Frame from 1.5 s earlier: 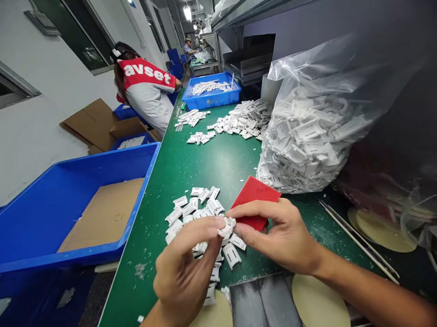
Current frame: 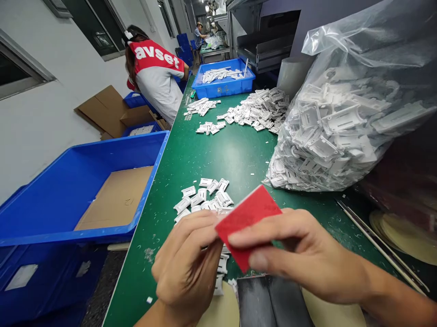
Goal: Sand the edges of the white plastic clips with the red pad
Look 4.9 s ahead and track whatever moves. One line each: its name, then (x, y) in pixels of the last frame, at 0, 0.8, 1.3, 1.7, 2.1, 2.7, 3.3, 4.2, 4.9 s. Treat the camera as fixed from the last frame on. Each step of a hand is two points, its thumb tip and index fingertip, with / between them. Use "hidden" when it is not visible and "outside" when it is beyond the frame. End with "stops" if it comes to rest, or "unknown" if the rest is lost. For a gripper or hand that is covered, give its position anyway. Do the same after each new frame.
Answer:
red sanding pad: (250, 225) (271, 180) (271, 172) (262, 179) (253, 185) (263, 180) (259, 178) (259, 173) (257, 176)
white plastic clip: (223, 215) (227, 215) (224, 212) outside hidden hidden hidden hidden hidden
white plastic clip: hidden hidden hidden hidden hidden hidden (231, 220) (216, 212) (231, 240)
left hand: (222, 225)/(231, 225) (221, 226)/(231, 224) (220, 219)/(220, 219) outside (212, 171)/(212, 165) (209, 170)/(208, 166) (227, 225)/(210, 222) (221, 219)/(212, 209) (230, 238)/(230, 231)
right hand: (252, 235)/(238, 216) (253, 215)/(244, 191) (257, 190)/(251, 172) (256, 198)/(252, 166) (266, 184)/(249, 175) (267, 173)/(253, 171) (265, 202)/(245, 182) (258, 208)/(242, 181) (267, 215)/(246, 194)

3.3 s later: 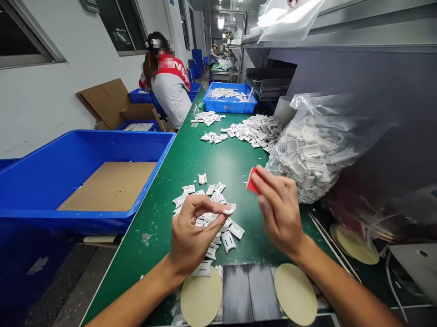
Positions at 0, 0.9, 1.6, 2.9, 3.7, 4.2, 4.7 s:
red sanding pad: (254, 181) (255, 178) (254, 178) (252, 186) (249, 187) (250, 198) (252, 190)
white plastic clip: (229, 209) (218, 203) (229, 221) (217, 212) (219, 214) stops
left hand: (224, 214)/(214, 207) (221, 208)/(215, 199) (229, 219)/(228, 216) (215, 219)/(211, 211) (221, 211)/(217, 208) (214, 220)/(204, 207) (212, 227)/(211, 234)
right hand: (255, 200)/(245, 181) (249, 204)/(243, 180) (256, 208)/(246, 188) (254, 199)/(248, 178) (248, 209)/(236, 191) (248, 217)/(241, 193) (249, 207)/(238, 194)

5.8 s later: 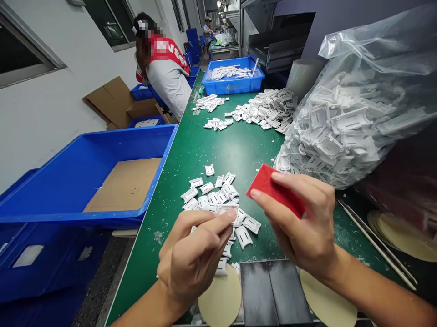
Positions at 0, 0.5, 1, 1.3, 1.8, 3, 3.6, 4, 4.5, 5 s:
red sanding pad: (274, 191) (258, 220) (236, 293) (259, 202) (248, 193) (283, 184) (269, 177) (260, 175) (271, 168) (271, 216)
white plastic clip: (228, 212) (232, 215) (233, 215) (214, 176) hidden hidden hidden hidden hidden hidden
white plastic clip: hidden hidden hidden hidden hidden (236, 197) (232, 196) (236, 202) (229, 194) (232, 219)
left hand: (225, 229)/(220, 246) (224, 229)/(214, 247) (230, 227)/(217, 238) (223, 182)/(211, 167) (277, 37)/(278, 37) (235, 193)/(240, 187) (232, 210)/(202, 178) (235, 214)/(212, 188) (237, 199)/(228, 191) (246, 213)/(238, 207)
right hand: (271, 208)/(255, 194) (272, 260)/(246, 226) (275, 326)/(246, 286) (270, 219)/(253, 194) (257, 202)/(243, 189) (268, 201)/(262, 186) (263, 203)/(248, 180) (263, 203)/(249, 177) (274, 191)/(264, 162) (281, 222)/(271, 187)

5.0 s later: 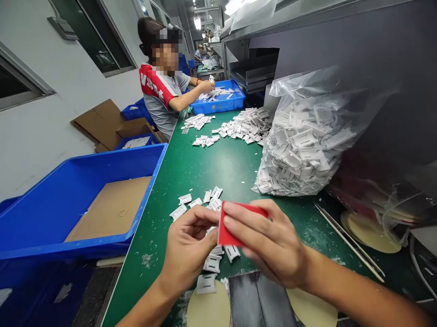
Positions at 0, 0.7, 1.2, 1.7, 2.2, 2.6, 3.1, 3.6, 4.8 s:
red sanding pad: (240, 224) (245, 215) (241, 222) (247, 279) (245, 219) (247, 200) (244, 194) (240, 240) (234, 203)
white plastic clip: (214, 231) (221, 227) (222, 219) (222, 216) (225, 228) (222, 225) (217, 228) (218, 219) hidden
left hand: (227, 224)/(220, 220) (225, 228)/(224, 224) (219, 230)/(218, 223) (222, 217)/(220, 212) (226, 230)/(223, 224) (212, 241)/(219, 237) (206, 250)/(213, 245) (217, 213)/(218, 208) unknown
right hand: (252, 229)/(236, 200) (250, 211)/(236, 196) (250, 280)/(227, 244) (284, 319)/(244, 263) (254, 222)/(237, 199) (252, 214)/(237, 194) (251, 209)/(241, 184) (246, 235)/(226, 218) (238, 211)/(231, 196)

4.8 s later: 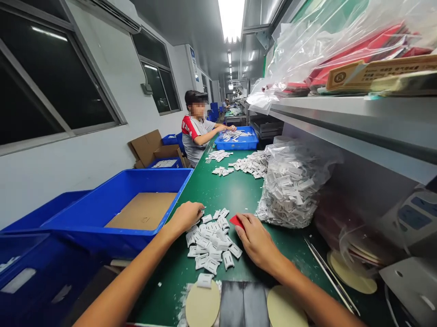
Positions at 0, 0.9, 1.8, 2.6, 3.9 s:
red sanding pad: (236, 221) (240, 217) (238, 222) (235, 222) (245, 211)
right hand: (238, 226)/(235, 216) (237, 221)/(244, 205) (239, 219)/(233, 210) (235, 230)/(226, 218) (245, 213)/(236, 212)

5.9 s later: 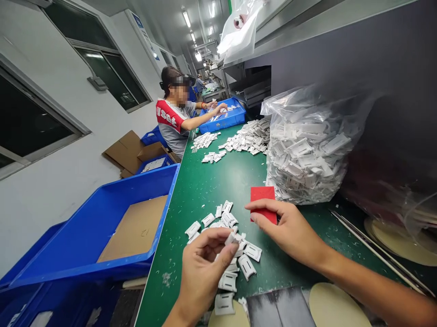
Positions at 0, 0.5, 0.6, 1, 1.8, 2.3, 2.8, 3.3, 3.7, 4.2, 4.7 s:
red sanding pad: (263, 203) (256, 212) (256, 212) (257, 211) (261, 205) (252, 222) (254, 222) (254, 220) (259, 205) (258, 207) (252, 219)
white plastic clip: (232, 241) (234, 233) (235, 233) (234, 236) (230, 234) (234, 236) (235, 236) (236, 234) (228, 231) (233, 237) (232, 236)
left hand: (237, 242)/(233, 236) (236, 237)/(233, 229) (236, 238)/(233, 230) (237, 238)/(233, 229) (232, 240)/(228, 233) (239, 238)/(238, 230) (239, 237)/(239, 228) (241, 238)/(240, 231) (232, 233)/(232, 227) (230, 246)/(221, 235) (230, 243)/(231, 236)
right hand: (253, 213)/(244, 207) (246, 230)/(235, 224) (246, 230)/(234, 224) (250, 221)/(236, 211) (251, 214)/(241, 205) (243, 233)/(238, 235) (243, 233)/(242, 236) (242, 231)/(241, 236) (254, 205)/(249, 205) (252, 205)/(246, 206) (248, 226)/(239, 223)

